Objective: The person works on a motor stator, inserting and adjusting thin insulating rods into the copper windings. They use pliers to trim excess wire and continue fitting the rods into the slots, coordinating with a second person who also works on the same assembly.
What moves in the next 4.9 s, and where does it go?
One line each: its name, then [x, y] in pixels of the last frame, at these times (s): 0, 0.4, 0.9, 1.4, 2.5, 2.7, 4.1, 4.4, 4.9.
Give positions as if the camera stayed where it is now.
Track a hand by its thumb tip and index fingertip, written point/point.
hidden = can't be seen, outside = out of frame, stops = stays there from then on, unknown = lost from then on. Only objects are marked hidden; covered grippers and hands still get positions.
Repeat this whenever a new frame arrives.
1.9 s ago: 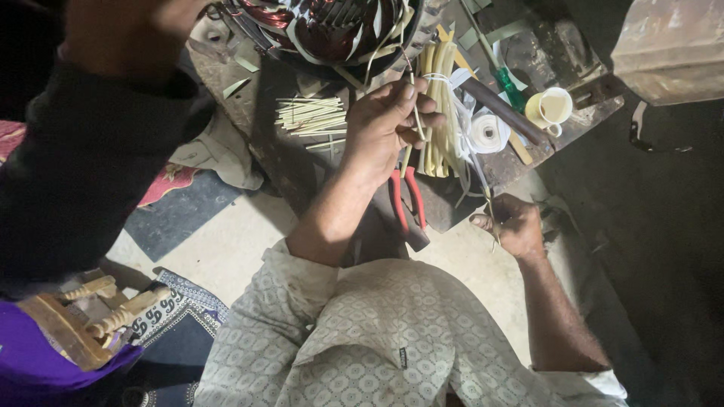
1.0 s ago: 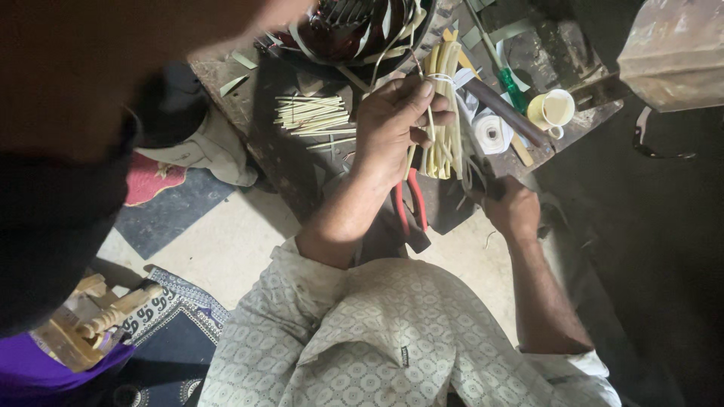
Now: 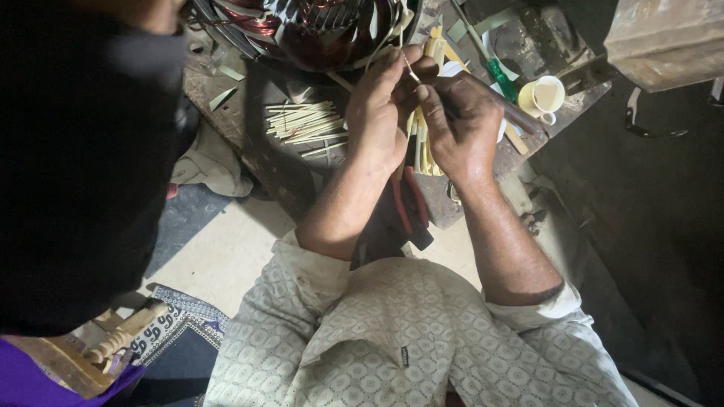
brass-handled scissors: [455, 192] hidden hidden hidden [465, 171] [460, 171] [423, 146] [422, 142] [421, 140]
tied bundle of yellow insulating sleeves: [428, 141] [428, 141] [428, 141] [428, 141] [428, 141] [428, 141] [450, 126] [444, 118] [444, 118]
cream-sleeved stator lead wires: [407, 62] [409, 64] [408, 56] [409, 55] [387, 49] [387, 45] [387, 52] [379, 45] [379, 40]
left hand: [393, 59]/[413, 52] [397, 59]/[417, 59] [387, 47]/[417, 49] [395, 51]/[414, 49] [387, 90]/[387, 78] [382, 84]/[380, 72] [382, 85]/[375, 74] [377, 84]/[367, 73] [366, 75]/[361, 69]
right hand: [422, 91]/[428, 88] [419, 93]/[427, 87] [417, 90]/[429, 82] [422, 83]/[429, 73] [467, 186]/[486, 174] [469, 191]/[485, 179] [431, 209]/[427, 189] [414, 196]/[414, 179] [410, 196]/[413, 186]

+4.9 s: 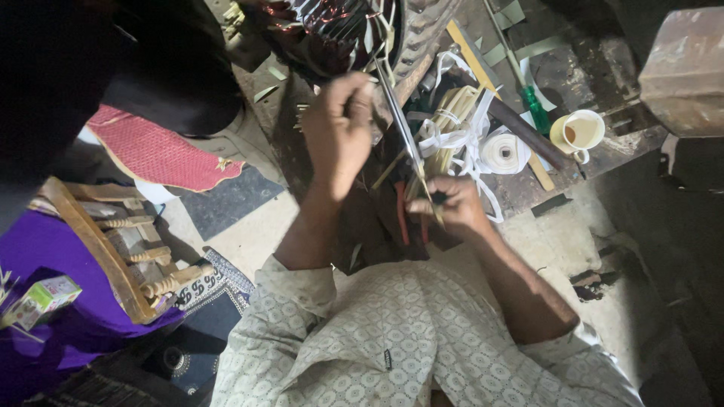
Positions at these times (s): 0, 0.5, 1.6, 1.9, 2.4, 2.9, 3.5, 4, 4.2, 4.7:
brass-handled scissors: [412, 151] [470, 175] [456, 208] stops
tied bundle of yellow insulating sleeves: [448, 136] [451, 144] [438, 158] stops
cream-sleeved stator lead wires: [384, 50] [384, 50] [382, 27] [380, 28] [382, 29] [380, 28] [375, 32] [374, 30] [374, 31] [370, 27]
left hand: [363, 82]/[359, 76] [348, 61]/[341, 54] [354, 23]/[354, 13] [356, 25]/[353, 15] [365, 33]/[359, 26] [363, 35]/[351, 12] [358, 40]/[360, 31] [359, 31]/[358, 23] [367, 30]/[366, 24] [372, 31]/[361, 18]
right hand: [410, 209]/[415, 200] [464, 217]/[486, 207] [455, 192]/[467, 177] [452, 189]/[462, 175] [460, 179]/[473, 178] [399, 82]/[396, 26] [387, 82]/[379, 25] [383, 78]/[376, 24] stops

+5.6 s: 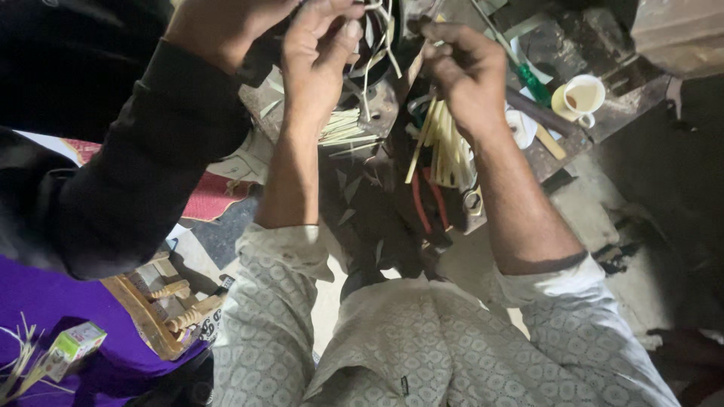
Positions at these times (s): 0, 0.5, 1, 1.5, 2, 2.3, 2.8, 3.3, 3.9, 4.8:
cream-sleeved stator lead wires: [382, 20] [387, 44] [385, 7] [383, 18] [380, 31] [378, 29] [369, 2] outside hidden hidden
left hand: [363, 20]/outside [366, 65]/[359, 28] outside [371, 23]/outside outside outside outside outside outside outside
right hand: [427, 57]/[424, 35] [407, 67]/[406, 48] [389, 33]/[395, 17] [387, 28]/[396, 18] [377, 41]/[396, 34] [377, 41]/[387, 34] [375, 28]/[380, 20] [368, 25]/[386, 22] [364, 6]/[373, 2] [365, 3]/outside

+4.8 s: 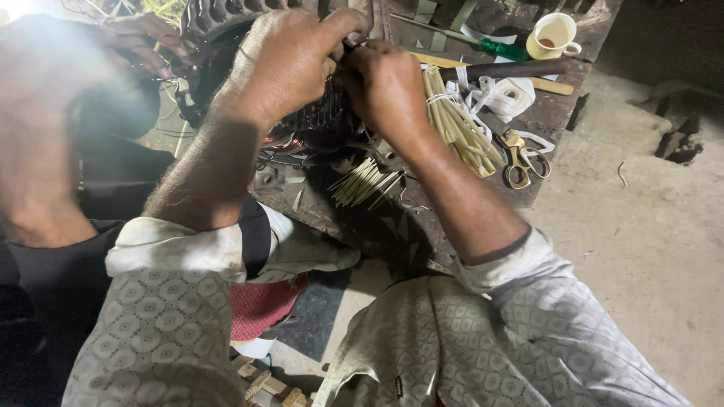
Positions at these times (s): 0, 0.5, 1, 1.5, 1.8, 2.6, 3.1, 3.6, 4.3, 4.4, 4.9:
cream-sleeved stator lead wires: hidden [362, 85] [355, 80] [350, 81] [351, 81] [349, 83] [364, 92] [369, 97] [370, 97] stops
left hand: [337, 60]/[362, 25] [329, 67]/[334, 54] [320, 60]/[331, 57] [316, 58]/[326, 50] [306, 57]/[318, 48] [321, 69]/[297, 48] [322, 79]/[304, 57] [378, 142]/[362, 113] [371, 128]/[363, 115] [374, 128]/[365, 117] [376, 126]/[371, 125]
right hand: [342, 76]/[349, 67] [380, 91]/[384, 80] [380, 111]/[376, 84] [373, 90]/[369, 79] [377, 92]/[369, 78] [358, 98]/[369, 90] [396, 87]/[398, 96] [395, 118]/[382, 103] [383, 115]/[372, 109] [390, 107]/[376, 110] [389, 123]/[384, 126]

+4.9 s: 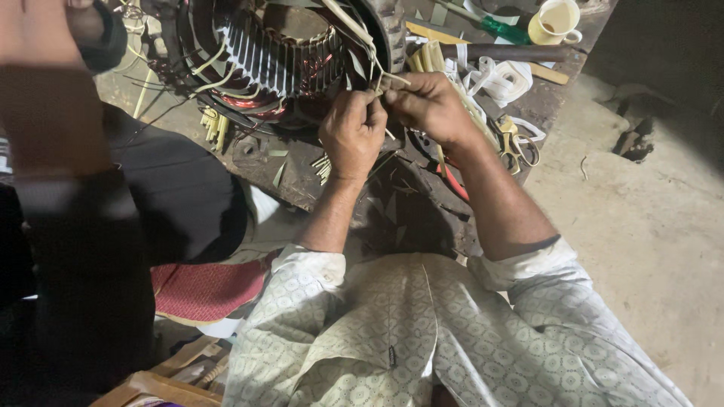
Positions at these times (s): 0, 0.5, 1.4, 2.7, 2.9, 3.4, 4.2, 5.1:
cream-sleeved stator lead wires: [376, 66] [377, 67] [379, 69] [380, 69] [379, 68] [383, 80] [371, 94] [367, 87]
left hand: [375, 95]/[370, 93] [376, 101]/[374, 90] [385, 107]/[372, 97] [377, 115]/[372, 99] [378, 112]/[372, 99] [385, 114]/[372, 104] [371, 100]/[363, 98] [372, 136]/[357, 129]
right hand: [390, 93]/[383, 96] [397, 81]/[383, 84] [381, 86]/[383, 87] [379, 83]/[378, 91] [383, 82]/[380, 90] [397, 99]/[386, 87] [394, 83]/[377, 74] [399, 64]/[377, 57]

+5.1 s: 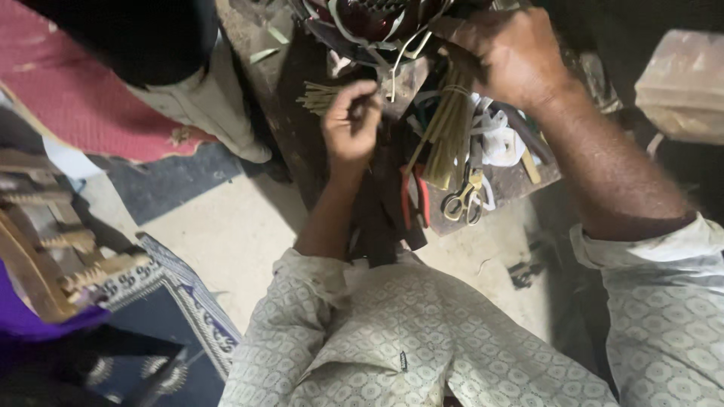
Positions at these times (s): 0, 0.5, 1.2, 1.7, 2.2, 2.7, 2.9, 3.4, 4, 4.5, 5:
cream-sleeved stator lead wires: [409, 50] [415, 35] [436, 27] [431, 21] [432, 20] [412, 35] [414, 27] [407, 21] [415, 19] [433, 17] [448, 7]
left hand: [377, 96]/[371, 78] [411, 66]/[405, 44] [429, 37]/[422, 24] [426, 42]/[414, 35] [434, 43]/[423, 39] [433, 81]/[410, 55] [432, 91]/[398, 49] [412, 50]/[400, 28] [421, 44]/[414, 25] [430, 43]/[422, 26] [439, 27]/[434, 20]
right hand: [448, 56]/[437, 32] [452, 25]/[429, 17] [461, 20]/[459, 6] [454, 16]/[456, 9] [454, 24]/[463, 14] [429, 55]/[424, 25] [422, 53]/[427, 29] [428, 40]/[426, 22] [452, 18]/[447, 10] [487, 10]/[483, 11] [463, 34]/[450, 14]

